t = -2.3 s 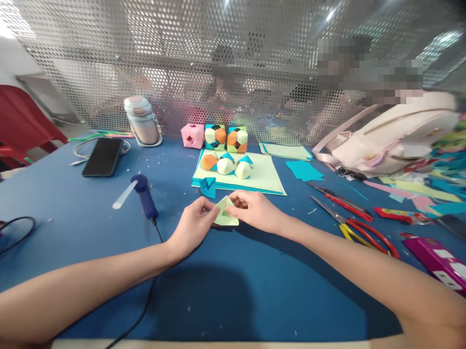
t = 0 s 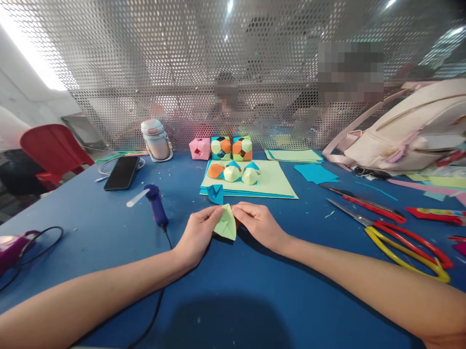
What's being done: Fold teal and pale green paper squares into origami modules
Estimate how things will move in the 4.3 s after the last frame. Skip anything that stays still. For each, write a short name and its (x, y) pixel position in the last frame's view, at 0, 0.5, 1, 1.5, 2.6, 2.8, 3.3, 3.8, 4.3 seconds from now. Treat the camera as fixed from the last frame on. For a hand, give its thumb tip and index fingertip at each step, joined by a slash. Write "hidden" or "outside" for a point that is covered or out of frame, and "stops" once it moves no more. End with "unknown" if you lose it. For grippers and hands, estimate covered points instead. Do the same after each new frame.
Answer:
pale green folded paper module: (226, 224) (227, 224) (228, 226) (230, 229) (229, 218) (229, 217) (225, 212) (224, 216) (225, 220)
left hand: (226, 209)/(233, 208) (227, 210)/(235, 208) (230, 211)/(237, 210) (232, 213)/(239, 215) (224, 220)/(223, 208) (224, 218)/(225, 209) (229, 217)/(233, 212) (228, 217)/(229, 219) (229, 218)/(227, 213)
right hand: (233, 210)/(227, 221) (231, 208)/(225, 214) (231, 209)/(228, 215) (234, 214)/(233, 218) (240, 209)/(239, 212) (240, 208)/(239, 210) (235, 209)/(235, 214) (235, 213)/(234, 218) (239, 211)/(237, 218)

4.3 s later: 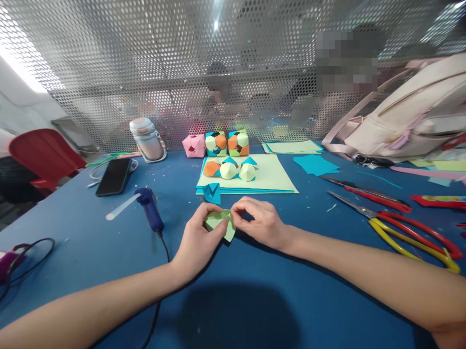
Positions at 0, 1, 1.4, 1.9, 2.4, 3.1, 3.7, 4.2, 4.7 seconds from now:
pale green folded paper module: (221, 222) (229, 233) (228, 232) (223, 222) (222, 221) (220, 217) (217, 215) stops
left hand: (225, 219)/(223, 214) (226, 226)/(228, 224) (227, 221)/(222, 224) (224, 209)/(214, 211) (220, 204)/(225, 205) (223, 206)/(226, 204) (221, 204)/(221, 204) (219, 204)/(217, 203) (220, 210)/(219, 208)
right hand: (236, 212)/(234, 220) (232, 221)/(230, 226) (230, 219)/(225, 219) (230, 210)/(233, 217) (231, 212)/(233, 220) (233, 206)/(232, 211) (229, 220)/(234, 225) (225, 223)/(227, 225) (225, 230)/(224, 233)

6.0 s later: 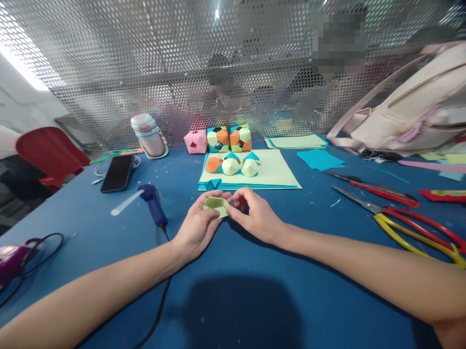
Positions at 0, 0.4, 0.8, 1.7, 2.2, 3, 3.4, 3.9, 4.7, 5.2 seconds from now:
pale green folded paper module: (216, 207) (223, 213) (225, 219) (227, 219) (226, 218) (228, 219) (221, 215) stops
teal folded paper module: (213, 185) (213, 185) (213, 185) (212, 190) (218, 189) (245, 192) (231, 224) (235, 217) (235, 221) (235, 223)
left hand: (223, 215)/(221, 194) (230, 210)/(230, 206) (236, 213)/(233, 211) (230, 215)/(226, 212) (230, 213)/(226, 211) (230, 214)/(227, 213) (233, 216)/(227, 215) (234, 222)/(238, 211) (234, 228)/(246, 208) (240, 220)/(237, 212)
right hand: (229, 209)/(233, 206) (229, 205)/(230, 210) (228, 207)/(229, 214) (212, 186)/(208, 183) (222, 185)/(226, 188) (250, 190)/(255, 191) (235, 214)/(238, 217) (237, 208)/(242, 213) (240, 211)/(245, 216) (238, 211)/(243, 219)

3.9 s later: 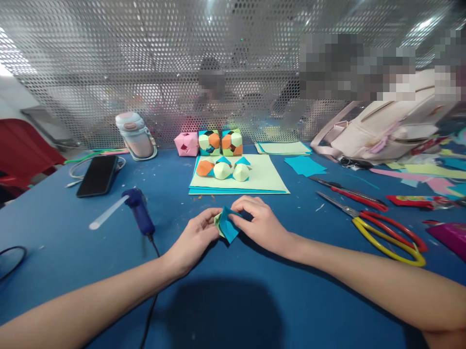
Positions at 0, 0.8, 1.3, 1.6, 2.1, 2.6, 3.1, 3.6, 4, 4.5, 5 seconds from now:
pale green folded paper module: (218, 223) (218, 222) (216, 225) (218, 225) (223, 221) (222, 235) (223, 230) (221, 239) (220, 237) (221, 237) (218, 228)
left hand: (227, 229)/(230, 218) (227, 235)/(239, 214) (233, 228)/(230, 218) (228, 226)/(219, 222) (225, 219)/(213, 218) (230, 223)/(234, 219) (230, 221)/(231, 208) (227, 211)/(224, 217) (225, 211)/(229, 210) (223, 212)/(227, 211) (225, 220)/(220, 221)

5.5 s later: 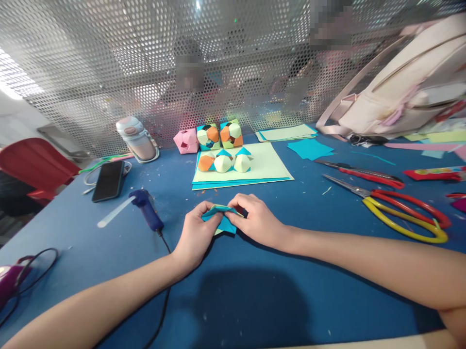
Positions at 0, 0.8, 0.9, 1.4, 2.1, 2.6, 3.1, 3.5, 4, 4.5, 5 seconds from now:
pale green folded paper module: (221, 219) (224, 225) (224, 225) (228, 228) (223, 211) (226, 215) (243, 252) (240, 300) outside (206, 206) (223, 203)
teal folded paper module: (224, 218) (224, 215) (224, 215) (226, 221) (223, 217) (223, 221) (237, 248) (245, 311) (244, 343) (193, 200) (217, 205)
blue hot glue gun: (147, 209) (147, 209) (147, 209) (147, 209) (147, 209) (147, 209) (147, 209) (144, 210) (150, 200) (195, 204) (262, 211)
left hand: (223, 213)/(220, 216) (224, 211)/(219, 215) (225, 212)/(219, 216) (228, 214)/(224, 219) (226, 209)/(213, 215) (226, 213)/(222, 216) (220, 239)/(233, 236) (223, 296)/(250, 293) (218, 318)/(249, 327) (191, 199)/(190, 201) (218, 202)/(218, 201)
right hand: (227, 212)/(231, 215) (231, 211)/(239, 218) (231, 211)/(240, 219) (230, 214)/(241, 222) (230, 212)/(243, 218) (230, 207)/(245, 221) (210, 190)/(209, 195) (136, 224)/(153, 213) (148, 210)/(149, 206) unknown

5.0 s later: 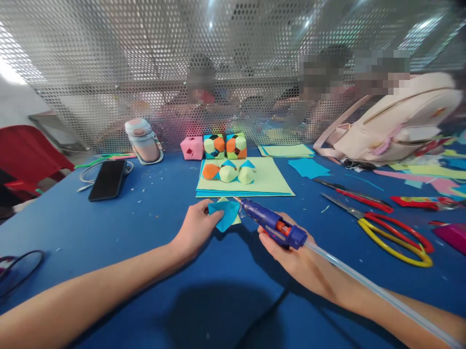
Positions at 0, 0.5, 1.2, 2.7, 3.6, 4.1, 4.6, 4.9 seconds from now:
pale green folded paper module: (231, 213) (232, 219) (234, 221) stops
teal folded paper module: (225, 214) (225, 223) (226, 224) stops
blue hot glue gun: (272, 224) (257, 231) (259, 232) stops
left hand: (227, 212)/(226, 211) (227, 218)/(232, 212) (228, 220)/(234, 214) (227, 221)/(233, 217) stops
right hand: (261, 235)/(262, 232) (253, 238)/(256, 240) (256, 238)/(260, 241) (257, 244)/(262, 247) (258, 242)/(262, 245) stops

